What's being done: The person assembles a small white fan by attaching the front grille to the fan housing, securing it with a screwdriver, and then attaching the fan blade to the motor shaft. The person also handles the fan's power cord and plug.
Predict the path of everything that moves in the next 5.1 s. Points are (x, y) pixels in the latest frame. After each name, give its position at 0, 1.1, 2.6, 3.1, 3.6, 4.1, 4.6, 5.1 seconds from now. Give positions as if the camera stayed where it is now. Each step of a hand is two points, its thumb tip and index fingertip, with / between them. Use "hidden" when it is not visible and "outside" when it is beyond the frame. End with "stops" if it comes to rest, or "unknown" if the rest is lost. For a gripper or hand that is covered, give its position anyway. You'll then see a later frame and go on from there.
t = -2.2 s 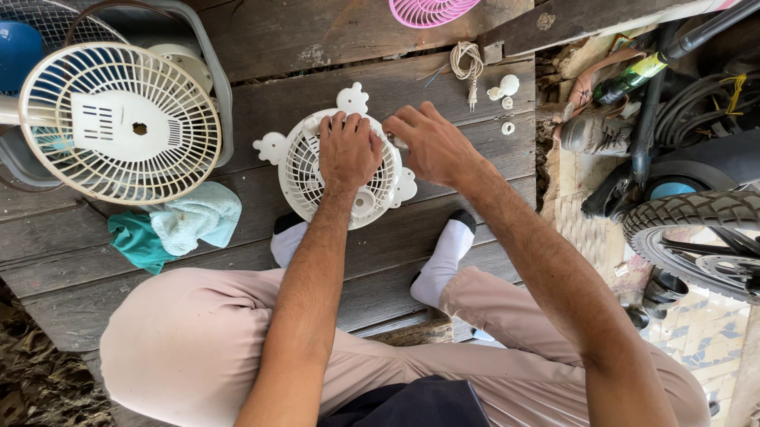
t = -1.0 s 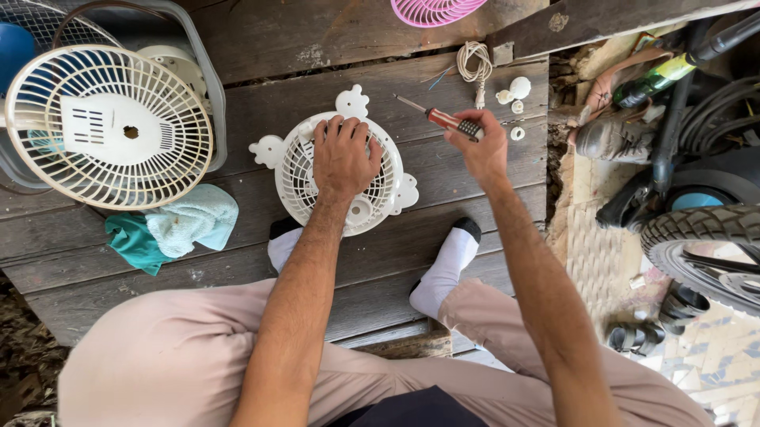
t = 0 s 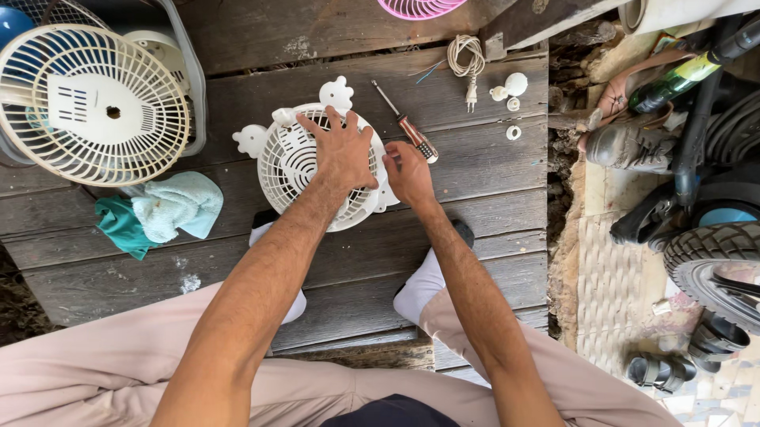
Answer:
white fan housing with blade: (321, 166) (303, 148) (304, 151) (294, 156) (261, 164) (288, 147) (273, 140) (286, 144)
left hand: (372, 191)/(363, 134) (344, 170)/(320, 106) (356, 166)/(327, 104) (359, 164)/(328, 110) (247, 136)/(240, 131) (219, 137)/(232, 129) (205, 131)/(220, 118) (234, 126)/(235, 113)
right hand: (385, 156)/(388, 148) (404, 148)/(368, 150) (385, 123)/(375, 126) (370, 150)/(375, 136) (314, 147)/(320, 108) (249, 110)/(285, 94) (249, 100)/(269, 91) (267, 93)/(289, 87)

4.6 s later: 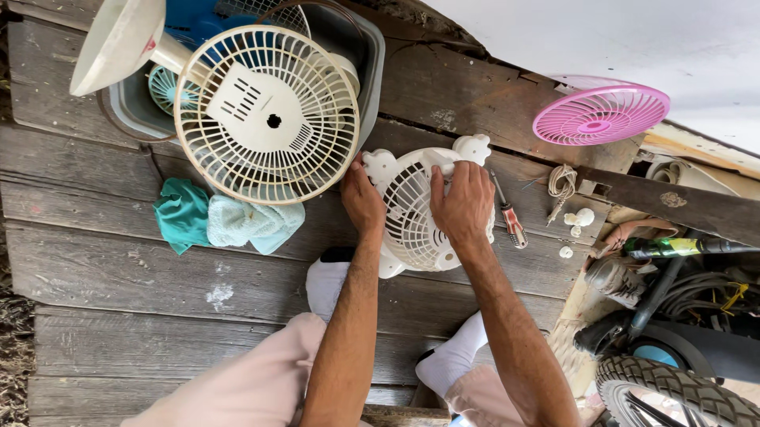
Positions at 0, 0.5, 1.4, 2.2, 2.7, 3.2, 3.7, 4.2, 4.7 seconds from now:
white fan housing with blade: (432, 210) (433, 214) (438, 204) (451, 210) (449, 236) (442, 223) (449, 215) (451, 214) (444, 215)
left hand: (356, 165)/(361, 153) (374, 168)/(374, 153) (394, 174)/(386, 168) (385, 183)/(382, 173) (396, 262)/(386, 239) (389, 276)/(372, 237) (397, 260)/(379, 231) (397, 257)/(378, 227) (389, 259)/(374, 226)
right hand: (435, 171)/(452, 170) (448, 170)/(466, 174) (470, 149)/(485, 161) (413, 253)/(419, 222) (414, 262)/(409, 252) (404, 249)/(411, 244) (406, 242)/(415, 232) (408, 237)/(420, 226) (403, 236)/(410, 224)

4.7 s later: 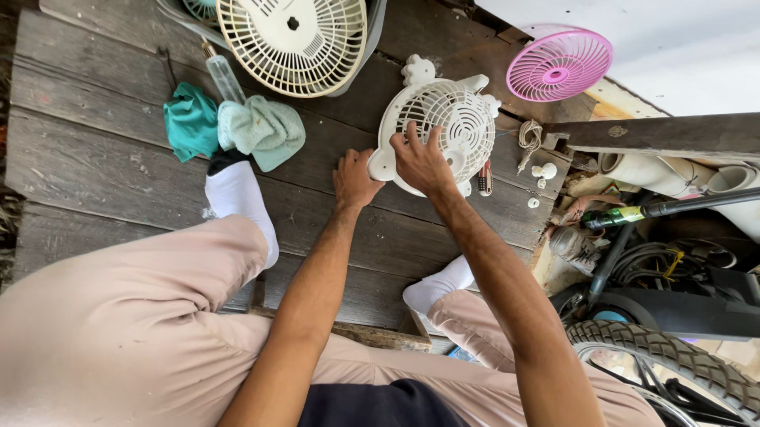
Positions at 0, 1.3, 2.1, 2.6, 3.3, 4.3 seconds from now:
white fan housing with blade: (437, 133) (418, 148) (430, 143) (446, 145) (451, 145) (493, 142)
left hand: (385, 183)/(372, 151) (368, 129)/(364, 151) (371, 129)/(370, 151) (378, 132)/(380, 144) (376, 130)/(381, 144) (450, 124)/(423, 96)
right hand: (399, 152)/(406, 141) (474, 167)/(468, 165) (495, 153)/(470, 153) (524, 160)/(495, 155) (538, 159)/(512, 163) (567, 149)/(547, 158)

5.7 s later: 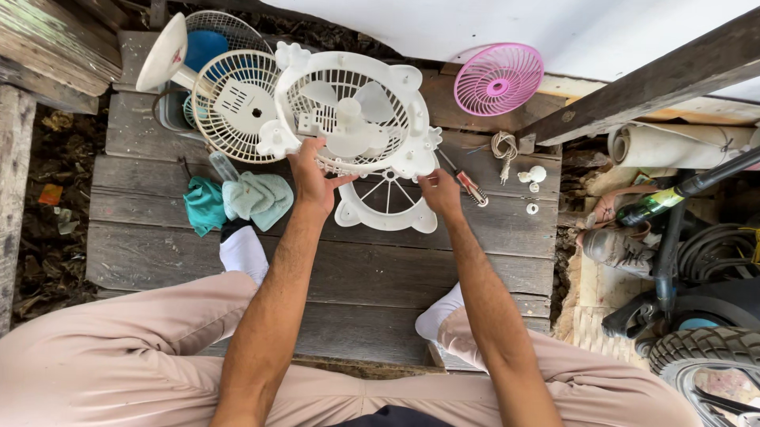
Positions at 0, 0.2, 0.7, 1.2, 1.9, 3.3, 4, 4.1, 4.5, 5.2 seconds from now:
white fan housing with blade: (349, 115) (341, 110) (288, 91) (274, 94) (333, 106) (325, 109) (309, 108) (308, 107) (332, 122) (377, 133)
white spoked front grille with ears and paws: (389, 179) (389, 179) (389, 179) (389, 179) (389, 179) (389, 179) (407, 149) (417, 134) (474, 119) (561, 118)
left hand: (320, 142)/(314, 136) (310, 139)/(310, 128) (264, 138)/(251, 114) (248, 134)/(231, 114) (308, 150)/(305, 126) (314, 148)/(320, 126) (288, 153)/(294, 129) (285, 157)/(288, 131) (312, 170)/(316, 145) (362, 168)/(364, 153)
right hand: (420, 178)/(428, 179) (399, 187)/(403, 185) (343, 179)/(344, 171) (338, 170)/(334, 165) (430, 165)/(430, 158) (434, 175)/(444, 177) (459, 152)/(460, 148) (471, 143)/(473, 139) (534, 118)/(540, 115) (623, 118)/(636, 116)

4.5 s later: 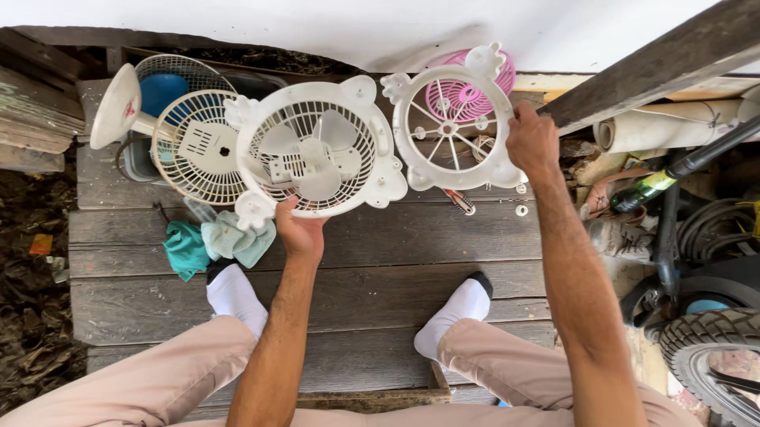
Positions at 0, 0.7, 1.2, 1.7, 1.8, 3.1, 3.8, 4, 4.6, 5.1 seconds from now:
white fan housing with blade: (313, 149) (361, 153) (357, 161) (361, 147) (366, 129) stops
white spoked front grille with ears and paws: (449, 128) (531, 118) (527, 121) (544, 114) (561, 108) outside hidden hidden hidden hidden
left hand: (293, 202)/(296, 175) (347, 191)/(348, 175) (337, 192)/(344, 193) (429, 199)/(424, 204) (464, 176)/(453, 163) outside outside outside outside outside
right hand: (509, 119)/(515, 115) (595, 108)/(607, 104) (601, 114)/(609, 109) (633, 96)/(644, 90) (660, 85)/(673, 79) outside outside outside outside outside

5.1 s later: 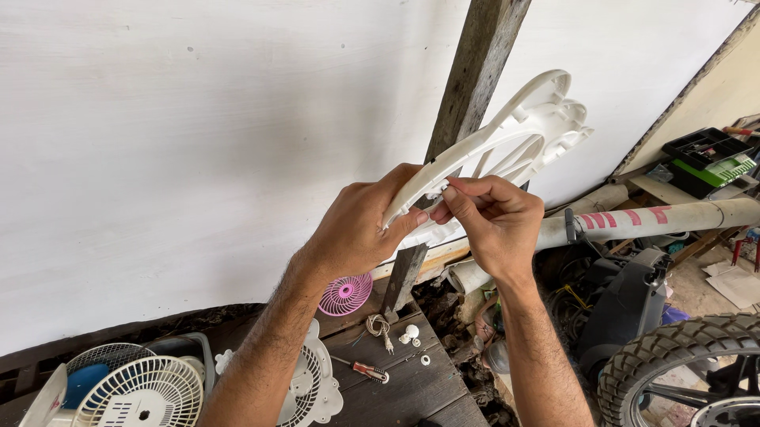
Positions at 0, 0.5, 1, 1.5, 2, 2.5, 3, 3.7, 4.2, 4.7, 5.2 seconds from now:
white spoked front grille with ears and paws: (481, 166) (471, 167) (474, 157) (474, 158) (471, 154) (475, 165) (477, 159) (444, 182) (408, 234) (413, 234) (408, 239)
left hand: (429, 219)/(427, 184) (429, 212)/(428, 176) (426, 205)/(427, 170) (430, 208)/(429, 173) (425, 210)/(424, 175) (428, 213)/(433, 173) (431, 209)/(436, 171) (403, 208)/(403, 177) (369, 193)/(391, 178) (401, 201)/(399, 181) (388, 201)/(387, 183)
right hand: (452, 192)/(448, 187) (450, 188)/(445, 185) (443, 192)/(445, 177) (442, 192)/(448, 178) (441, 191)/(445, 175) (450, 188)/(446, 180) (453, 182)/(449, 176) (424, 194)/(415, 183) (407, 203)/(401, 188) (438, 191)/(419, 185) (418, 192)/(410, 180)

